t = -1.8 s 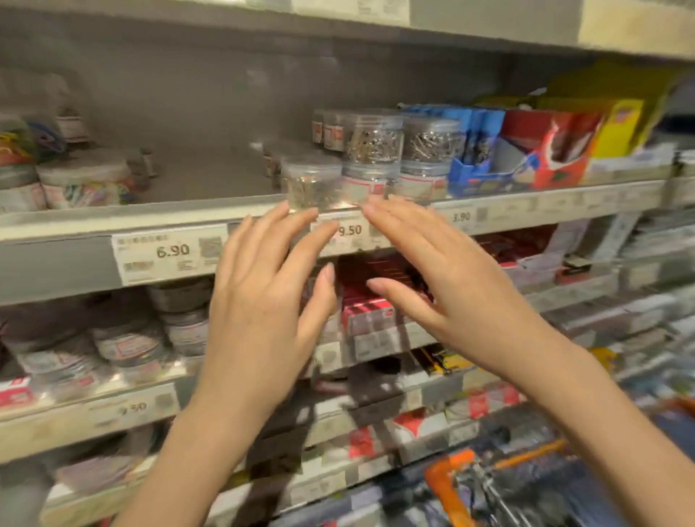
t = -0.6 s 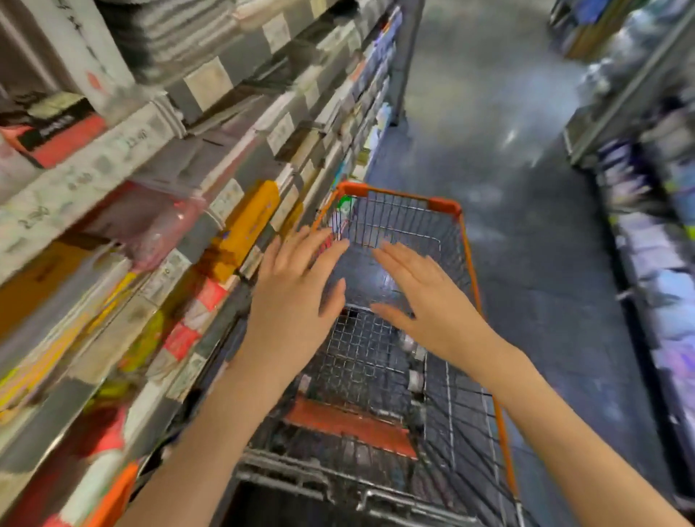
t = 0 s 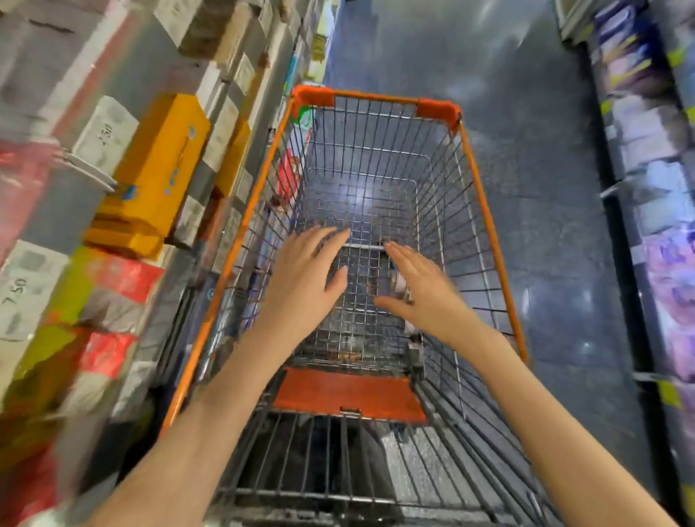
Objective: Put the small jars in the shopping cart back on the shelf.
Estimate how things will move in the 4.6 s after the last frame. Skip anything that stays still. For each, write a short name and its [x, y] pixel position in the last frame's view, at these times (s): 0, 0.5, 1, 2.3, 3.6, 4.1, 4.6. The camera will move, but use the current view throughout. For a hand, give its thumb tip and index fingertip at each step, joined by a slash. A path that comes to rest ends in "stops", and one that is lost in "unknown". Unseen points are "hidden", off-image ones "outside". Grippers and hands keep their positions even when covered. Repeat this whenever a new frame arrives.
small clear jar of metal clips with red-white label: hidden [405, 315] [405, 315] [346, 334] [332, 351] stops
small clear jar of silver paper clips: [414, 354] [414, 354] [414, 354] [414, 354] [407, 349] [407, 350] [389, 343]
left hand: [344, 263]/[344, 231] [355, 301]/[356, 279] [355, 322]/[356, 301] [334, 354]/[343, 313] [337, 365]/[337, 330] [337, 367]/[329, 338] [351, 356]/[335, 338]
right hand: [372, 297]/[384, 239] [381, 310]/[397, 284] [389, 330]/[402, 306] [345, 348]/[345, 323] [412, 361]/[407, 337] [415, 359]/[409, 345] [387, 363]/[387, 345]

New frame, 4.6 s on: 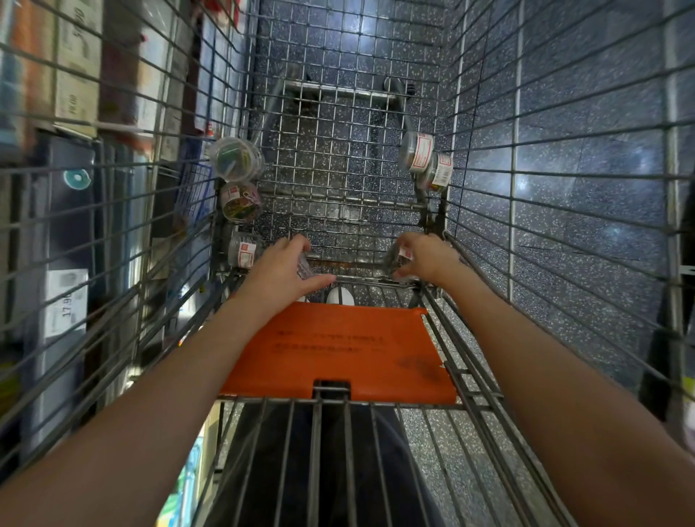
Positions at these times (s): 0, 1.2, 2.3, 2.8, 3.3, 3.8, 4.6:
small clear jar of silver paper clips: [400, 259] [312, 253] [302, 238] [300, 239] [304, 241] [282, 210] hidden
small clear jar with red-bordered label: [417, 151] [417, 151] [413, 151] [414, 156] [390, 172] [358, 134] outside
left hand: [337, 278]/[313, 246] [330, 284]/[311, 225] [317, 262]/[290, 223] [316, 263]/[290, 220] [321, 266]/[293, 220] [309, 243]/[274, 198] [16, 395]/outside
right hand: [392, 279]/[393, 251] [311, 272]/[305, 213] [401, 174]/[417, 126] [407, 177]/[418, 133] [385, 191]/[393, 152] [353, 166]/[354, 106] unknown

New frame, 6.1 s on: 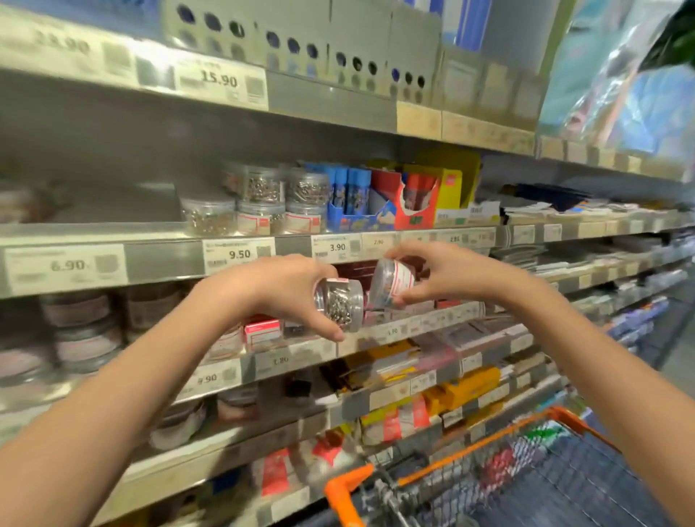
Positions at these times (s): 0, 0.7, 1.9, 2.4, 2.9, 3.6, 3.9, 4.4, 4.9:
small clear jar of metal clips with red-white label: [321, 301] [168, 213] [80, 211] [69, 192] stops
small clear jar of silver paper clips: [344, 304] [201, 214] [126, 197] [115, 188] stops
small clear jar with red-bordered label: [392, 284] [262, 216] [163, 153] [133, 133] [74, 136] [21, 152] [23, 156] [28, 156] [19, 150]
left hand: [349, 337]/[336, 297] [218, 248]/[194, 213] [128, 227]/[118, 183] [101, 196]/[101, 145] [24, 180]/[37, 151] outside/[3, 198] outside outside outside/[16, 153]
right hand: [390, 300]/[380, 257] [259, 238]/[224, 184] [148, 173]/[160, 121] [104, 150]/[121, 111] [79, 164]/[62, 127] [1, 166]/[18, 133] [11, 169]/[21, 144] [17, 173]/[17, 141] [12, 164]/[26, 141]

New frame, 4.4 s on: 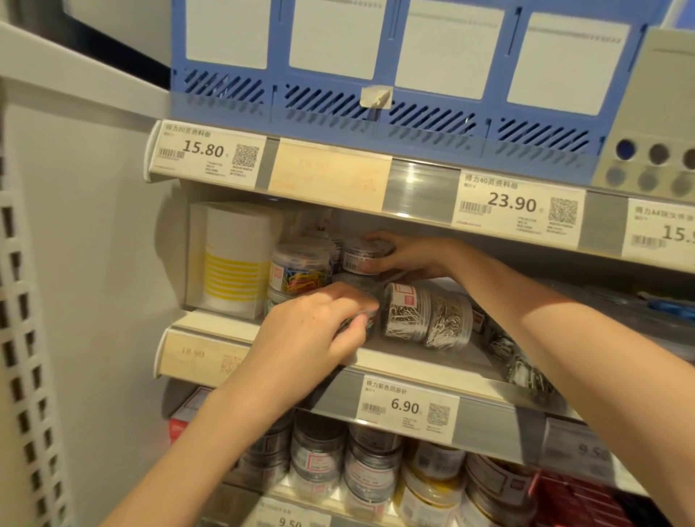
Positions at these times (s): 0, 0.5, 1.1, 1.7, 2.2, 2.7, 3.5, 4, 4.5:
small clear jar of metal clips with red-white label: [407, 312] [407, 312] [411, 311] [435, 258] [495, 273] [510, 291] [509, 291] [528, 297] [528, 297]
small clear jar of silver paper clips: [448, 319] [448, 319] [448, 319] [448, 319] [448, 319] [448, 319] [448, 319] [450, 325] [471, 297]
left hand: [364, 319]/[366, 325] [378, 305]/[392, 280] [437, 337]/[440, 277] [458, 280]/[454, 221] [519, 268]/[492, 261] [520, 294]/[507, 270] [508, 293]/[504, 262] [490, 321]/[475, 314] [475, 325]/[493, 295]
right hand: [359, 273]/[358, 241] [362, 269]/[367, 244] [451, 292]/[440, 247] [538, 316]/[515, 270] [556, 325]/[534, 280] [566, 336]/[542, 281] [566, 342]/[544, 285] stops

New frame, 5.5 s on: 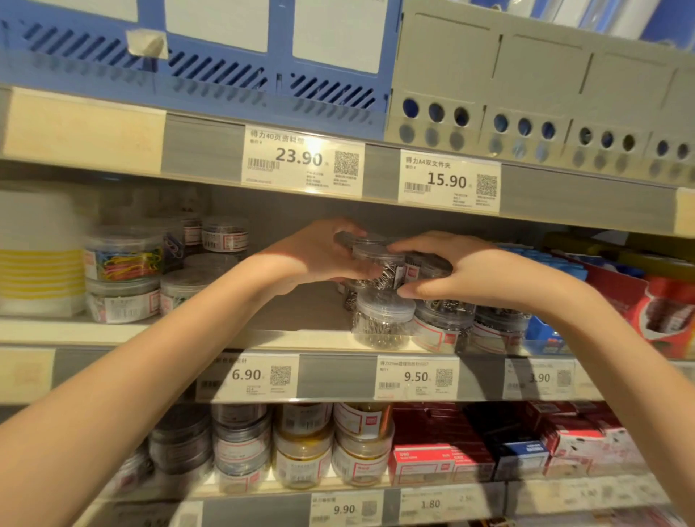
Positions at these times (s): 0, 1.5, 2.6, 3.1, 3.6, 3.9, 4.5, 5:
left hand: [382, 275]/[373, 237] [400, 320]/[382, 262] outside outside outside outside outside outside
right hand: [394, 291]/[376, 244] [430, 316]/[431, 260] outside outside outside outside outside outside

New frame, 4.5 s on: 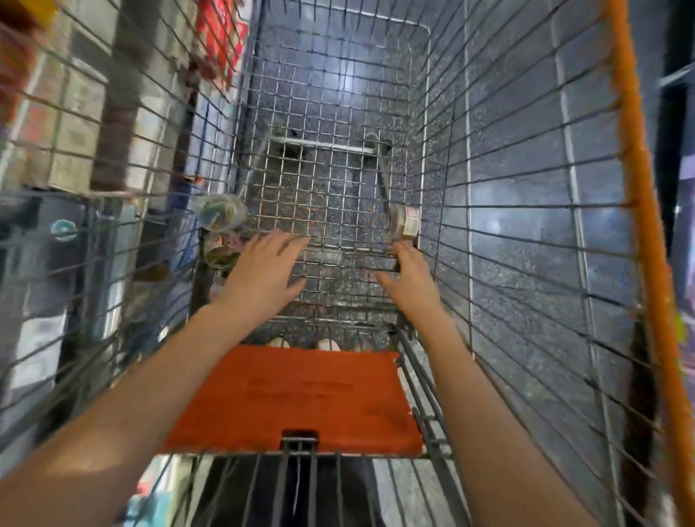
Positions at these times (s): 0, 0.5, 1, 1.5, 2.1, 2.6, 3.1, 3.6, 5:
small clear jar with red-bordered label: [405, 221] [405, 221] [398, 220] [380, 230] [305, 267] [277, 292] [256, 296] [237, 302] hidden
left hand: [307, 277]/[307, 230] [308, 287]/[310, 241] [308, 285]/[311, 240] [297, 291]/[299, 247] [276, 289]/[269, 255] [294, 302]/[274, 285] [269, 313]/[245, 278] [242, 327]/[236, 281] [246, 319]/[236, 287]
right hand: [374, 271]/[392, 240] [383, 267]/[406, 236] [385, 233]/[410, 202] [372, 244]/[376, 214] [298, 283]/[310, 240] [280, 314]/[276, 252] [288, 321]/[283, 257] [289, 300]/[278, 245] [233, 238]/[221, 192]

